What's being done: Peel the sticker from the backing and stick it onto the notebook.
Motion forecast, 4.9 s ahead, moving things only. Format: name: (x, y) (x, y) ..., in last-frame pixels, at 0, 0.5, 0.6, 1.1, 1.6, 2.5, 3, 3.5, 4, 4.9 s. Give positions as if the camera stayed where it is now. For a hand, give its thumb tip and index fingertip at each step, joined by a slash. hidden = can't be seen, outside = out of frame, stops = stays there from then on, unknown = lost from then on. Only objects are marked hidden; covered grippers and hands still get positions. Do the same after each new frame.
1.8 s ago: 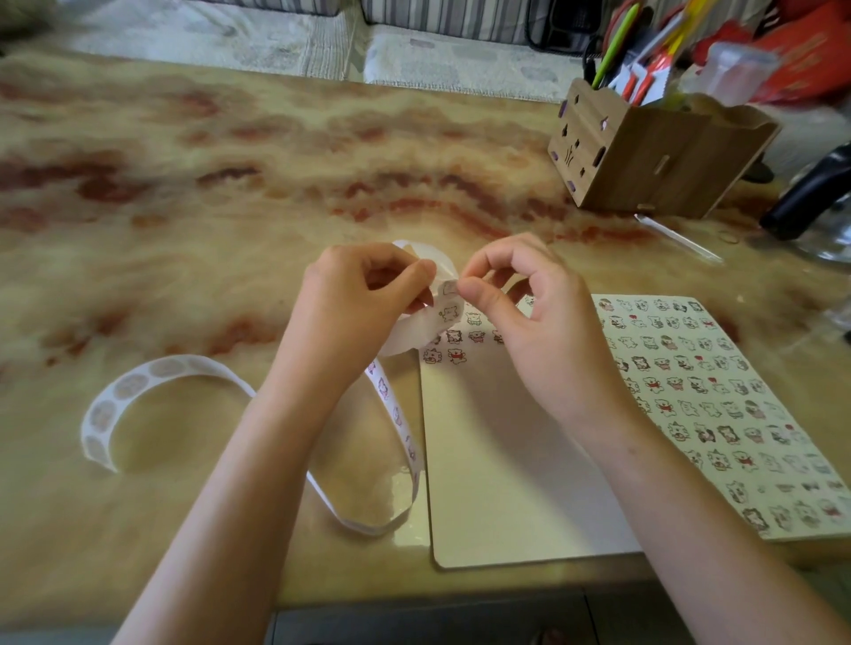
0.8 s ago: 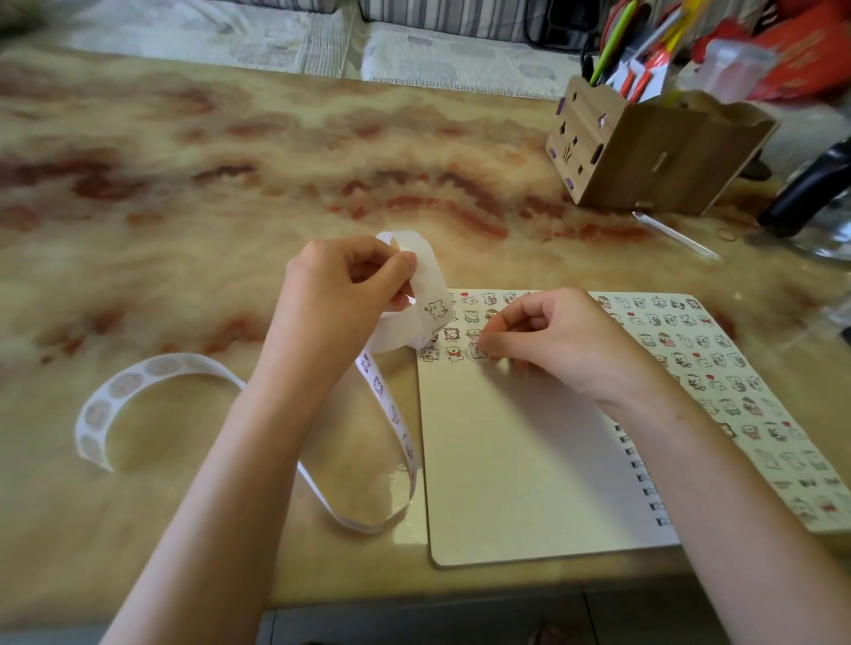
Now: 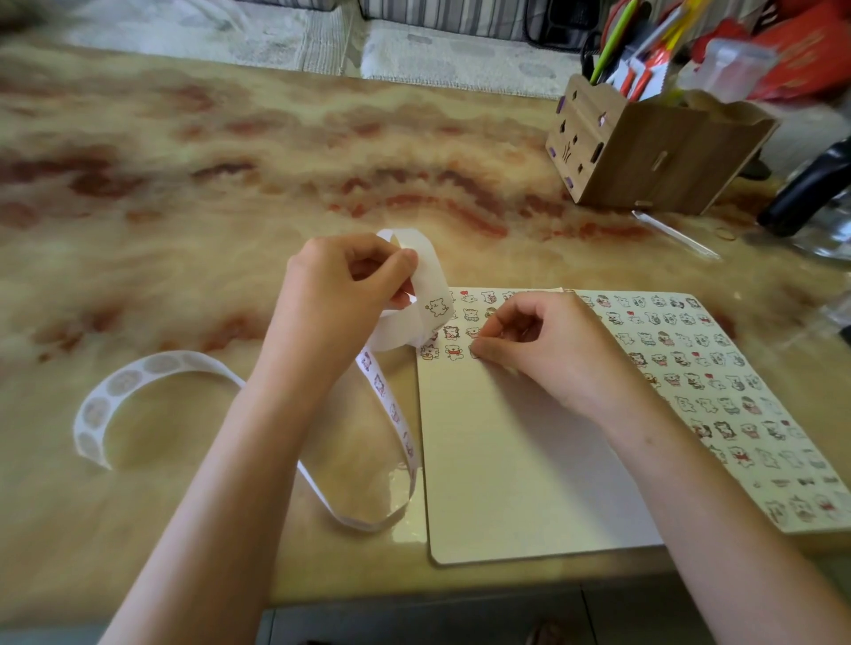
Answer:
round cartoon sticker: (437, 307) (438, 308) (438, 307) (442, 303) (450, 293) (454, 289) (454, 290) (451, 291) (515, 317) (503, 349)
left hand: (405, 252)/(417, 271) (407, 253)/(419, 273) (407, 253)/(419, 273) (411, 248)/(424, 268) (418, 238)/(431, 264) (449, 262)/(450, 286) (451, 261)/(451, 289) (444, 261)/(447, 284) (425, 255)/(433, 278) (422, 255)/(429, 276)
right hand: (464, 345)/(480, 342) (459, 331)/(489, 320) (462, 332)/(488, 320) (481, 338)/(489, 320) (461, 281)/(465, 272) (457, 285)/(458, 281) (458, 286)/(460, 280) (453, 287)/(461, 285) (510, 317)/(513, 316) (493, 344)/(498, 348)

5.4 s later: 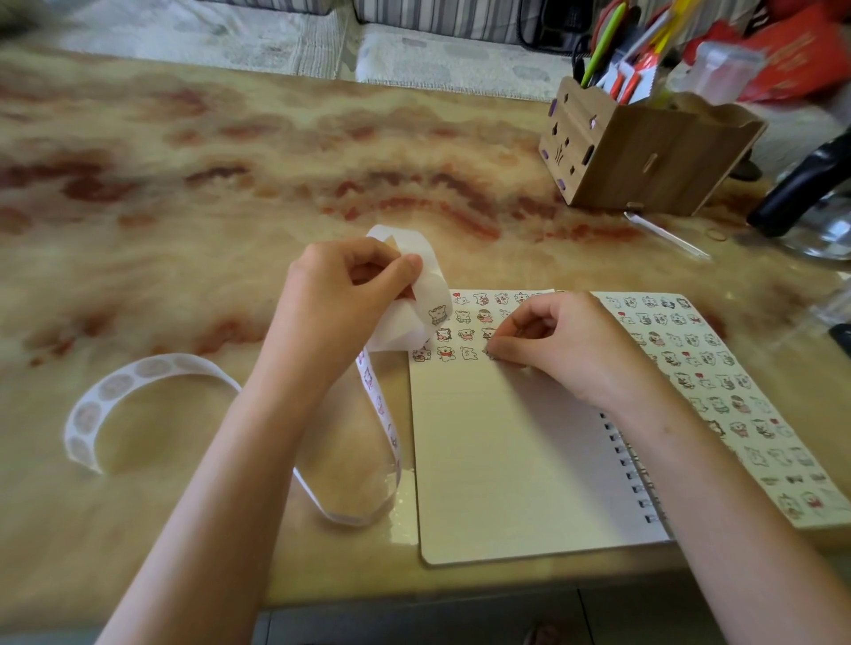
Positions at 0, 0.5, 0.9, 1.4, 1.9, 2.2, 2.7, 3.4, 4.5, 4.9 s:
round cartoon sticker: (439, 314) (439, 314) (439, 315) (439, 314) (440, 305) (439, 304) (451, 287) (455, 290) (482, 272) (520, 347)
left hand: (415, 256)/(422, 279) (413, 257)/(420, 278) (415, 256)/(421, 279) (413, 256)/(420, 279) (411, 248)/(418, 272) (412, 243)/(421, 268) (444, 267)/(441, 287) (452, 272)/(455, 288) (431, 263)/(437, 285) (426, 264)/(433, 287)
right hand: (479, 347)/(491, 344) (480, 325)/(502, 322) (482, 331)/(502, 324) (486, 334)/(502, 323) (485, 293)/(489, 301) (440, 300)/(450, 287) (459, 282)/(456, 274) (458, 284)/(457, 279) (486, 270)/(489, 269) (509, 339)/(517, 343)

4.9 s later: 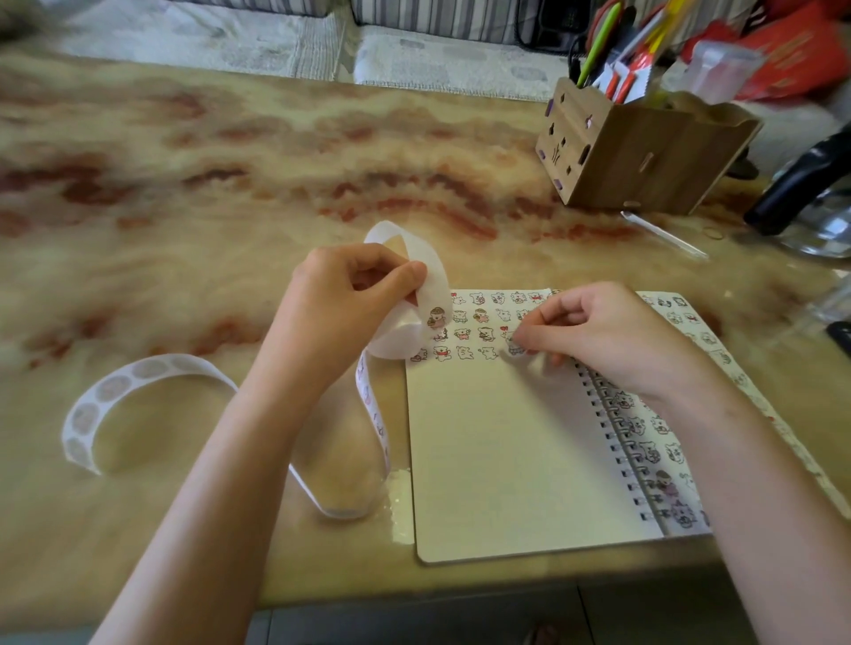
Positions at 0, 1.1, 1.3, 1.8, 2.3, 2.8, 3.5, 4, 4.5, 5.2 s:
round cartoon sticker: (437, 318) (437, 317) (436, 317) (437, 319) (437, 317) (442, 304) (436, 294) (446, 288) (448, 294) (520, 314)
left hand: (421, 264)/(428, 287) (423, 262)/(431, 285) (423, 263)/(430, 286) (424, 265)/(432, 285) (424, 263)/(432, 284) (421, 250)/(431, 274) (419, 235)/(430, 266) (440, 262)/(445, 284) (443, 268)/(448, 292) (420, 262)/(431, 281)
right hand: (505, 339)/(513, 342) (502, 346)/(511, 349) (496, 344)/(520, 323) (491, 352)/(517, 331) (497, 334)/(522, 325) (460, 286)/(466, 284) (441, 291)/(450, 278) (455, 285)/(452, 276) (451, 288)/(453, 284) (518, 308)/(518, 308)

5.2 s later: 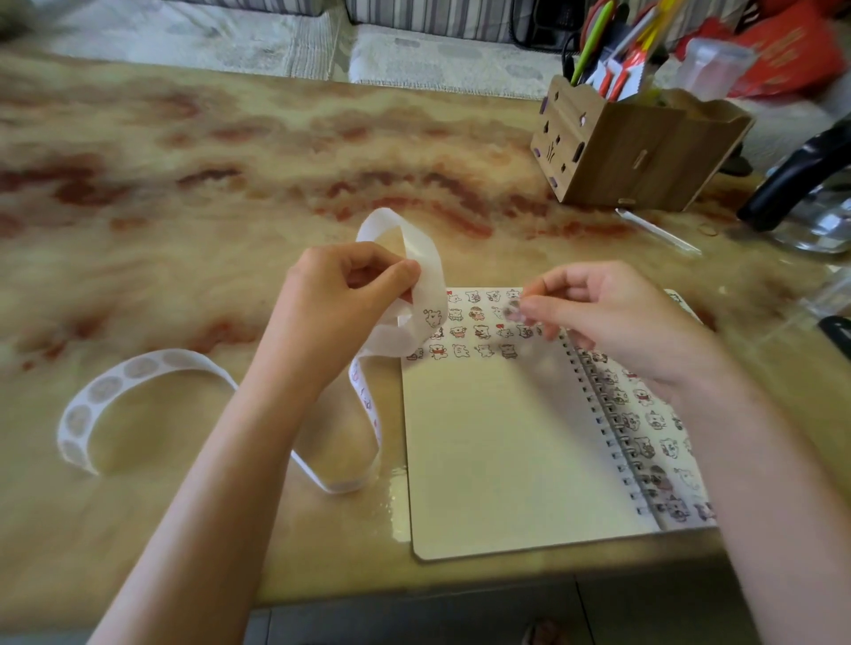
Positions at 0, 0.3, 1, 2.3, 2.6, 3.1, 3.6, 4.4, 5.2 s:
white sticker backing strip: (394, 336) (394, 337) (391, 338) (391, 338) (392, 338) (394, 338) (402, 331) (411, 336) (402, 338)
round cartoon sticker: (515, 311) (542, 341) (532, 347) stops
round cartoon sticker: (432, 318) (432, 318) (430, 315) (431, 317) (432, 316) (434, 309) (442, 295) (450, 291) (505, 284)
left hand: (414, 260)/(425, 279) (416, 260)/(426, 280) (411, 259)/(422, 278) (413, 260)/(423, 277) (414, 260)/(424, 277) (413, 251)/(424, 273) (418, 241)/(429, 262) (443, 262)/(447, 285) (420, 260)/(428, 279)
right hand: (512, 305)/(512, 305) (534, 334)/(539, 335) (521, 344)/(527, 345) (529, 327)/(543, 320) (515, 336)/(542, 317) (535, 306)/(544, 310) (454, 297)/(468, 270) (454, 288)/(453, 279) (505, 283)/(510, 279)

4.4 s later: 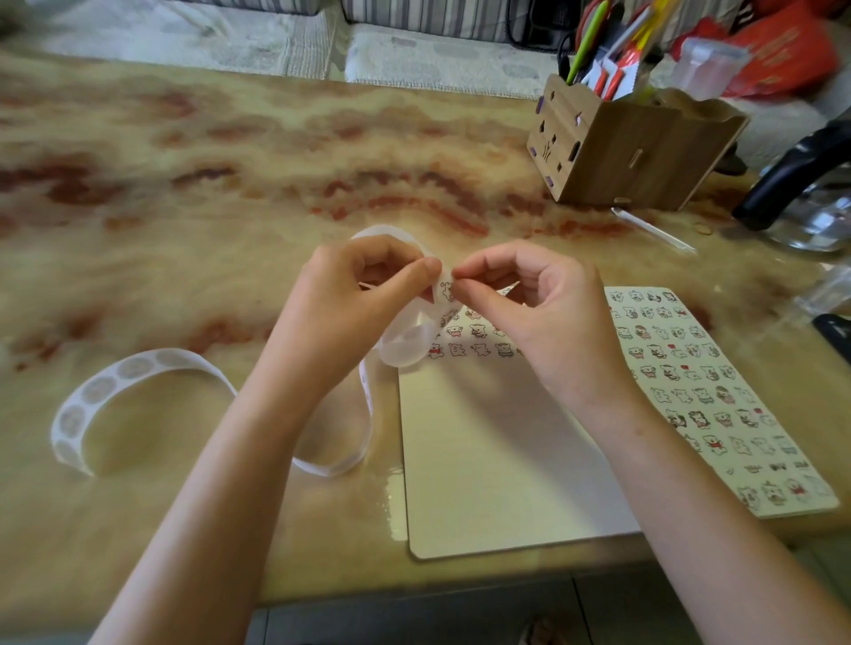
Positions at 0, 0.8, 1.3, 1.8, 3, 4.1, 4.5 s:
white sticker backing strip: (407, 335) (398, 338) (397, 338) (396, 339) (396, 337) (391, 334) (386, 331)
round cartoon sticker: (445, 290) (500, 283) (547, 339) (549, 344) (546, 348) hidden hidden
round cartoon sticker: (449, 317) (440, 315) (438, 316) (437, 315) (437, 313) (433, 303) (426, 294)
left hand: (438, 262)/(443, 284) (415, 259)/(423, 278) (413, 260)/(423, 281) (413, 258)/(420, 278) (410, 258)/(418, 277) (402, 246)/(412, 269) (398, 232)/(413, 273)
right hand: (449, 287)/(449, 278) (500, 282)/(505, 278) (537, 327)/(546, 333) (536, 331)/(545, 335) (543, 327)/(554, 311) (457, 288)/(461, 275) (431, 289)/(429, 281)

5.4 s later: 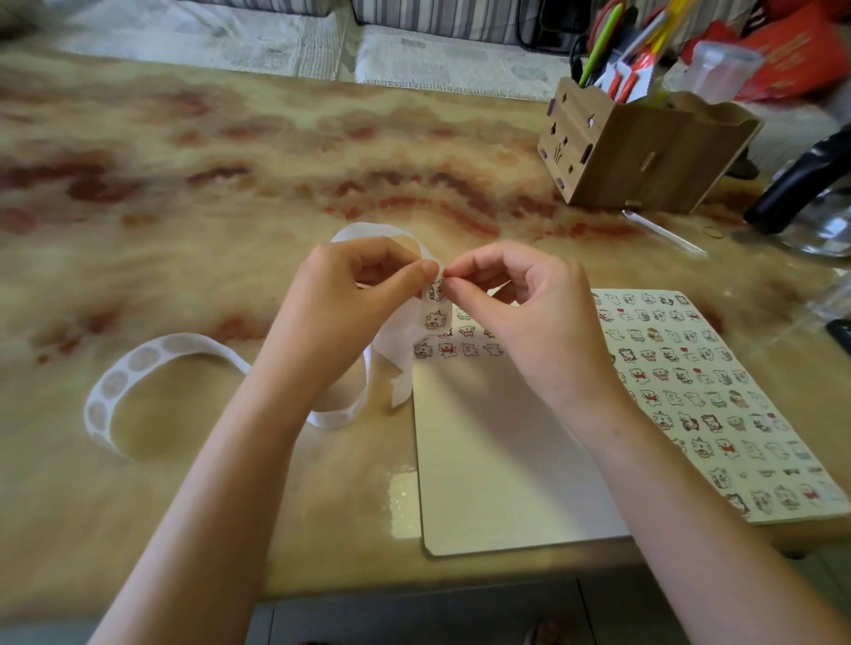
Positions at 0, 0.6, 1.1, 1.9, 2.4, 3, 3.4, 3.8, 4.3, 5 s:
white sticker backing strip: (400, 331) (385, 324) (373, 320) (374, 323) (375, 322) (377, 323) (378, 325) (381, 327) (383, 324) (392, 325)
round cartoon sticker: (436, 289) (428, 279) (429, 351) (424, 371) stops
round cartoon sticker: (436, 321) (417, 312) (399, 305) (405, 306) (404, 306) (406, 308) (409, 308) (413, 307) (413, 300) (425, 283)
left hand: (440, 263)/(440, 284) (404, 256)/(409, 273) (385, 250)/(389, 263) (391, 250)/(393, 267) (392, 249)/(393, 268) (391, 251)/(396, 267) (394, 252)/(399, 266) (398, 251)/(406, 267) (398, 243)/(405, 268) (424, 270)/(426, 283)
right hand: (441, 283)/(442, 279) (433, 279)/(440, 279) (432, 347)/(436, 351) (426, 364)/(428, 368) (427, 364)/(428, 366) (423, 363)/(435, 337) (416, 349)/(439, 336) (430, 351)/(439, 338) (420, 301)/(419, 292) (434, 281)/(429, 276)

